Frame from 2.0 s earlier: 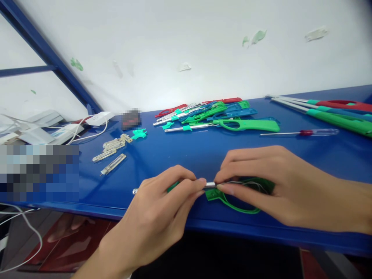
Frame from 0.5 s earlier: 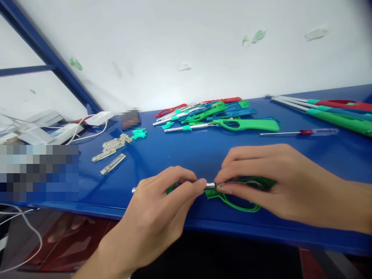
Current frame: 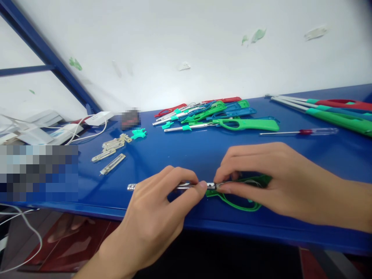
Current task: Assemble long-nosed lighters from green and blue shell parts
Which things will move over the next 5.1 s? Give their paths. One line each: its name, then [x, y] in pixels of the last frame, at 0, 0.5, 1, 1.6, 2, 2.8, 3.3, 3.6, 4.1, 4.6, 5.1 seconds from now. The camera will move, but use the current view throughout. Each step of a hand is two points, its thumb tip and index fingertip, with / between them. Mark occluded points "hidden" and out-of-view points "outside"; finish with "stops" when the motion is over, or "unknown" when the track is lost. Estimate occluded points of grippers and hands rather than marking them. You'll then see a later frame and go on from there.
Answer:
left hand: [187, 182]/[203, 192] [196, 180]/[204, 191] [193, 184]/[203, 193] [190, 183]/[204, 192] [190, 183]/[202, 192] [190, 184]/[203, 190] [192, 184]/[204, 189] [192, 184]/[203, 189] [185, 184]/[204, 189] [177, 183]/[204, 182] [181, 185]/[203, 181]
right hand: [218, 184]/[218, 191] [215, 184]/[220, 186] [217, 184]/[221, 190] [215, 185]/[221, 188] [216, 185]/[220, 188] [215, 183]/[220, 187] [213, 181]/[220, 186] [208, 180]/[220, 185] [214, 181]/[220, 187] [216, 181]/[219, 188] [217, 180]/[217, 186]

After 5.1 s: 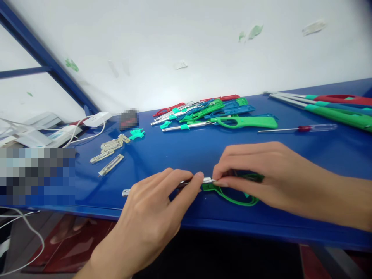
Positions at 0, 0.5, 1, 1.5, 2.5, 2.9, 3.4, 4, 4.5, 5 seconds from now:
left hand: [178, 185]/[201, 180] [180, 186]/[201, 181] [174, 184]/[202, 180] [178, 181]/[205, 187] [180, 186]/[206, 191] [183, 181]/[206, 193] [193, 182]/[211, 181] [196, 187]/[208, 182] [195, 189]/[207, 183] [193, 188]/[205, 184]
right hand: [215, 179]/[214, 185] [217, 178]/[216, 187] [216, 179]/[217, 187] [216, 181]/[215, 188] [216, 180]/[215, 186] [215, 181]/[217, 188] [217, 181]/[215, 185] [220, 186]/[214, 189] [221, 173]/[213, 180] unknown

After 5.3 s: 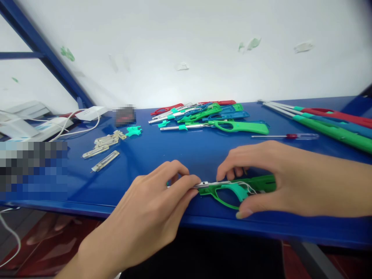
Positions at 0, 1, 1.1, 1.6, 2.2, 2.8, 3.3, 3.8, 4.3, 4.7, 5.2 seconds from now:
open green lighter shell with metal nozzle: [220, 187] [220, 186] [220, 186] [220, 186] [220, 186] [219, 182] [220, 182] [220, 176] [219, 179] stops
left hand: [190, 188]/[201, 185] [180, 189]/[205, 184] [181, 190]/[205, 183] [184, 189]/[207, 186] [176, 192]/[198, 193] [183, 186]/[204, 173] [174, 183]/[203, 178] [168, 179]/[199, 174] [170, 181]/[201, 180] [175, 180]/[200, 183] [179, 180]/[197, 183]
right hand: [235, 225]/[218, 184] [232, 228]/[227, 194] [232, 227]/[229, 195] [231, 227]/[230, 196] [232, 224]/[234, 196] [229, 218]/[210, 178] [235, 222]/[215, 184] [231, 210]/[213, 183] [227, 210]/[212, 183] [227, 212]/[210, 182] [230, 217]/[213, 182]

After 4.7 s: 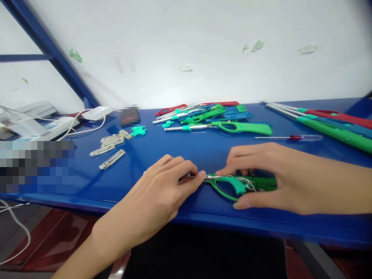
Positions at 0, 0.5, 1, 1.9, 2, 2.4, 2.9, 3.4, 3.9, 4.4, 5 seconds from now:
open green lighter shell with metal nozzle: [224, 179] [225, 179] [227, 178] [227, 179] [228, 179] [228, 179] [229, 179] [230, 180] [228, 180] [233, 182] [233, 181]
left hand: [180, 178]/[204, 182] [184, 178]/[201, 182] [178, 183]/[205, 180] [187, 178]/[206, 178] [187, 178]/[206, 178] [190, 178]/[207, 172] [181, 179]/[207, 176] [197, 179]/[207, 172] [193, 176]/[207, 172] [210, 194]/[233, 180] [207, 196]/[232, 183]
right hand: [231, 210]/[214, 181] [234, 215]/[217, 181] [252, 193]/[242, 181] [249, 194]/[246, 182] [247, 195]/[244, 181] [242, 202]/[239, 182] [235, 200]/[252, 188] [237, 152]/[235, 163] [245, 124]/[244, 130] [234, 176]/[236, 175] [234, 171]/[237, 177]

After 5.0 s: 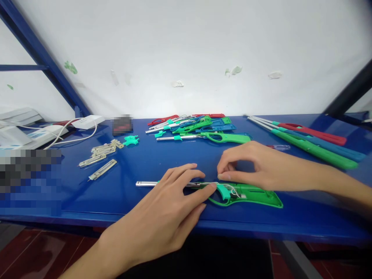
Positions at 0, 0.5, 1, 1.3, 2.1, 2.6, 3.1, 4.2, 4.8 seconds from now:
clear plastic fuel tank: [103, 169] [103, 169] [103, 169] [103, 169] [103, 169] [107, 158] [187, 135] [206, 139] [202, 150]
left hand: [196, 202]/[217, 189] [197, 201]/[218, 188] [198, 201]/[218, 187] [198, 201]/[217, 185] [100, 150]/[108, 148] [108, 162]/[112, 164] [190, 137]/[189, 133] [111, 139]/[113, 135] [155, 125]/[162, 124]
right hand: [218, 178]/[222, 183] [219, 178]/[223, 185] [218, 177]/[223, 184] [217, 177]/[222, 184] [219, 162]/[217, 167] [218, 156]/[216, 162] unknown

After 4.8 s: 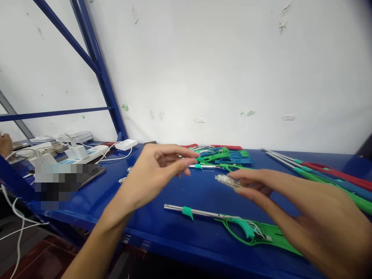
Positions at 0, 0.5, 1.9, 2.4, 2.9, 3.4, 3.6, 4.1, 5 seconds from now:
open green lighter shell with metal nozzle: [241, 223] [241, 223] [241, 223] [241, 223] [241, 223] [241, 223] [241, 223] [249, 227] [258, 234]
clear plastic fuel tank: [231, 183] [257, 175] [257, 191] [261, 191] [257, 192] [301, 193] [304, 222] [311, 243] [314, 242]
small white plastic lever: hidden hidden [242, 178] [242, 179] [239, 180] [281, 184] [278, 212] [282, 232] [285, 230]
left hand: [194, 159]/[198, 158] [216, 159]/[219, 163] [225, 178]/[219, 211] [224, 182]/[225, 215] [221, 179]/[222, 210] [224, 178]/[235, 181] [235, 199]/[241, 209] [254, 208]/[258, 224] [252, 209]/[265, 220]
right hand: [240, 189]/[225, 177] [245, 179]/[249, 176] [248, 197]/[253, 206] [252, 198]/[244, 188] [249, 199]/[241, 199] [307, 203]/[289, 195] [310, 231]/[287, 217] [312, 250]/[285, 233] [311, 250]/[281, 226]

